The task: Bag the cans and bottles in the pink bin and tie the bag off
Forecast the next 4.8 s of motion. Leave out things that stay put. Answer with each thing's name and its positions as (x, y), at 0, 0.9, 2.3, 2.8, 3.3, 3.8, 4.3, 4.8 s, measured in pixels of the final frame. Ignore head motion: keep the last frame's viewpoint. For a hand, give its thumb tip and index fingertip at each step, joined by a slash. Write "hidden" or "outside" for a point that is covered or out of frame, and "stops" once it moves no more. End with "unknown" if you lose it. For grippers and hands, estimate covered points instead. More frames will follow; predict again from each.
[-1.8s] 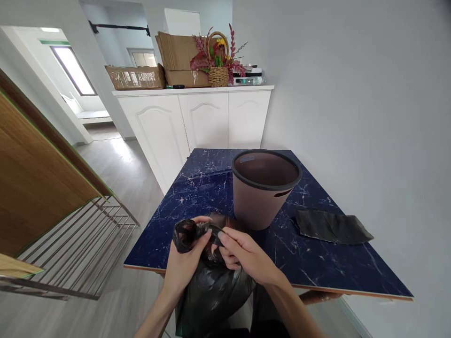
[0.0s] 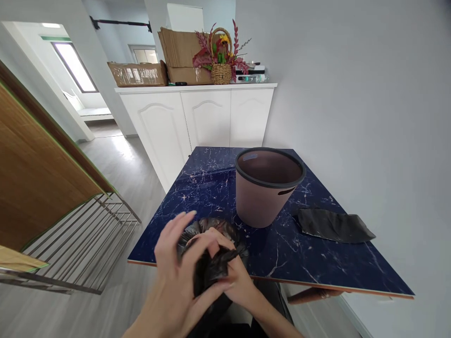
filled black trash bag: (214, 258) (215, 280) (213, 272) (207, 275) (239, 276) (371, 244) (315, 181) (310, 184)
left hand: (215, 271)/(213, 237) (207, 252)/(208, 266) (185, 232)/(189, 233) (186, 237)/(191, 237) unknown
right hand: (204, 241)/(187, 246) (224, 255)/(217, 261) (254, 268)/(252, 275) (216, 259)/(211, 250) (273, 266)/(268, 268) (401, 220)/(400, 219) (326, 165)/(328, 166) (318, 172)/(325, 170)

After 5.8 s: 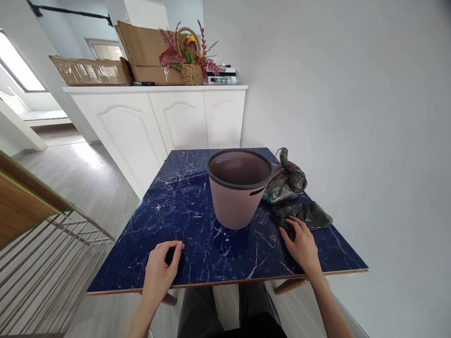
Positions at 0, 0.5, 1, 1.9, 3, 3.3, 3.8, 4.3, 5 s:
empty black bin liner: (302, 215) (302, 215) (302, 215) (292, 208) (278, 225) (263, 257) (260, 247) (245, 286) (289, 272)
left hand: (182, 245)/(181, 245) (183, 245)/(182, 245) (183, 245)/(182, 245) (187, 246)/(185, 249) (187, 246)/(186, 247) (204, 254)/(209, 246) (212, 257)/(207, 261) (207, 288)/(217, 291) (207, 320)/(212, 272)
right hand: (281, 227)/(284, 221) (284, 227)/(286, 227) (284, 228)/(286, 230) (285, 226)/(287, 229) (295, 227)/(294, 229) (291, 231)/(286, 227) (284, 249)/(285, 249) (250, 271)/(249, 266) (296, 221)/(298, 235)

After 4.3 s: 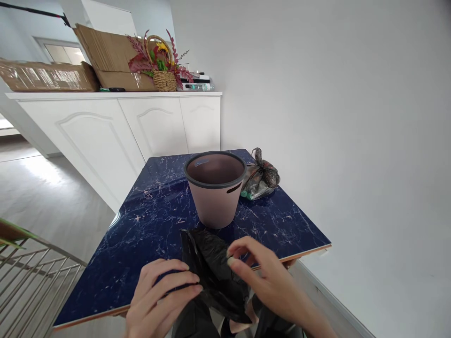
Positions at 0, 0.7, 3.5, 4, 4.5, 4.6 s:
empty black bin liner: (214, 269) (238, 250) hidden hidden (200, 187) (201, 189)
left hand: (189, 289)/(199, 289) (188, 315)/(193, 271) unknown
right hand: (229, 264)/(229, 261) (263, 212)/(266, 224) unknown

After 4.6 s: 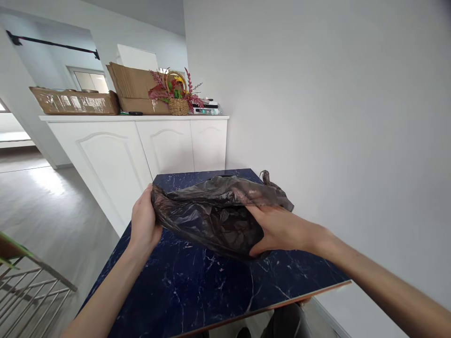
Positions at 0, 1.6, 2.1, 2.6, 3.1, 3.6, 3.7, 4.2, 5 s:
pink bin with dark rim: hidden (227, 217) (232, 221) (291, 231) (310, 223) (316, 223) stops
empty black bin liner: (218, 214) (228, 206) (232, 214) (292, 226) (312, 215) (318, 220) stops
right hand: (248, 255)/(234, 189) (251, 174)/(243, 175) (254, 197)/(245, 185) (325, 215)/(309, 189) (360, 204)/(359, 198) (302, 265)/(323, 251) (304, 276)/(321, 267) (253, 260)/(251, 261) (258, 259)/(253, 259)

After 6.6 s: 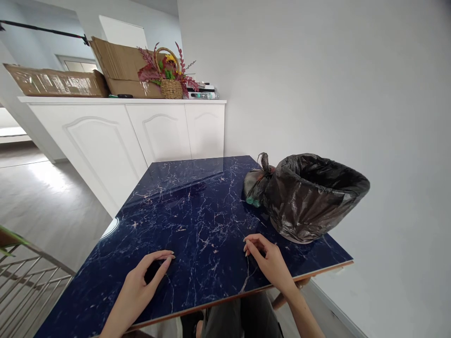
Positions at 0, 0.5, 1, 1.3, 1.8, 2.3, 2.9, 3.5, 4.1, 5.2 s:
filled black trash bag: (256, 185) (256, 185) (256, 185) (255, 185) (238, 197) (221, 203) (219, 201) (214, 198) (214, 201) (211, 206)
left hand: (169, 262)/(172, 254) (168, 262)/(171, 255) (168, 263)/(172, 255) (168, 263)/(171, 256) (168, 263)/(172, 255) (169, 264)/(172, 256) (197, 216)/(201, 210) (201, 199)/(201, 197) (197, 202)/(199, 200) (170, 197)/(159, 189)
right hand: (248, 242)/(244, 242) (247, 242)/(243, 242) (242, 223)/(243, 205) (243, 205)/(248, 191) (221, 222)/(213, 207) (240, 207)/(235, 193) (225, 214)/(223, 210) (222, 215)/(217, 204) (222, 218)/(214, 209) (246, 207)/(249, 194)

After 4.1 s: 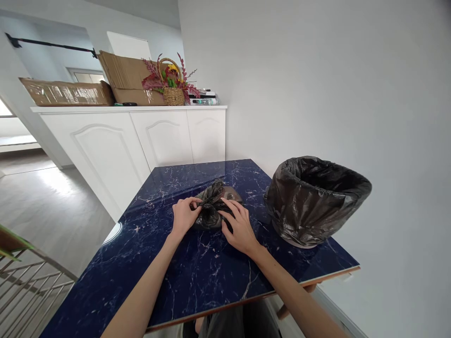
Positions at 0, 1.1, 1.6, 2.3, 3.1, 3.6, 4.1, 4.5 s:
filled black trash bag: (215, 205) (212, 210) (218, 210) (217, 213) (216, 226) stops
clear plastic bottle with teal cap: hidden hidden hidden hidden (199, 231) (196, 231) (143, 227) (126, 220)
left hand: (199, 206)/(201, 203) (173, 200)/(161, 193) (208, 208)/(208, 207) (202, 211)/(206, 215) (197, 232)/(200, 227) (200, 229)/(194, 232) (109, 206)/(106, 217) (132, 201)/(104, 202)
right hand: (224, 221)/(216, 212) (247, 211)/(251, 197) (242, 217)/(234, 206) (233, 226)/(230, 227) (233, 270)/(229, 256) (241, 242)/(238, 233) stops

